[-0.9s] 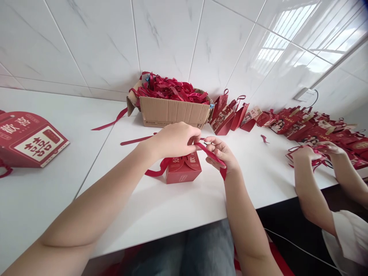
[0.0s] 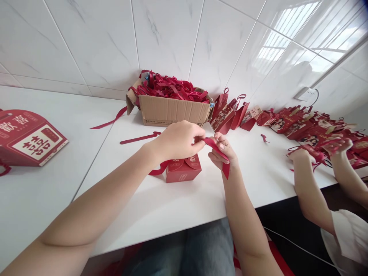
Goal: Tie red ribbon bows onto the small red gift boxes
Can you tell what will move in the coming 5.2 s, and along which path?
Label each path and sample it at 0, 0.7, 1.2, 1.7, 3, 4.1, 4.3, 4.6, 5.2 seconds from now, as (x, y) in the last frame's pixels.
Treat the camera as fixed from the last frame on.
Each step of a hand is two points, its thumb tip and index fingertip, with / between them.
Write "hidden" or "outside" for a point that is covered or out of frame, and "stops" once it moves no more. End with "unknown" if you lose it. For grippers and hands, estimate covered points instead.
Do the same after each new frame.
red satin ribbon: (207, 143) (190, 148) (188, 149) (192, 148) (188, 149) (188, 154) (188, 154) (189, 156) (189, 149)
left hand: (201, 142)/(199, 147) (192, 137)/(195, 143) (188, 142)/(184, 149) (199, 140)/(194, 149) (191, 144)/(195, 142) (180, 153)/(175, 152) (180, 154)/(175, 153) (181, 155)/(175, 153) (190, 148)/(188, 155)
right hand: (218, 145)/(215, 140) (193, 148)/(192, 149) (189, 152)/(188, 150) (193, 150)/(195, 149) (189, 151)/(189, 146) (190, 156)/(188, 158) (190, 155)/(186, 157) (190, 156)/(185, 157) (190, 151)/(186, 153)

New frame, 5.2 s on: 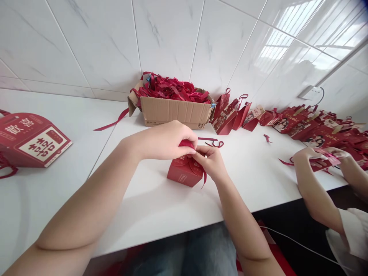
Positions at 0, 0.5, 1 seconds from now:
red satin ribbon: (190, 150) (193, 144) (196, 142)
left hand: (190, 150)/(189, 156) (197, 132)/(189, 130) (197, 147)/(189, 145)
right hand: (191, 152)/(187, 154) (193, 144)/(192, 154) (196, 144)/(205, 140)

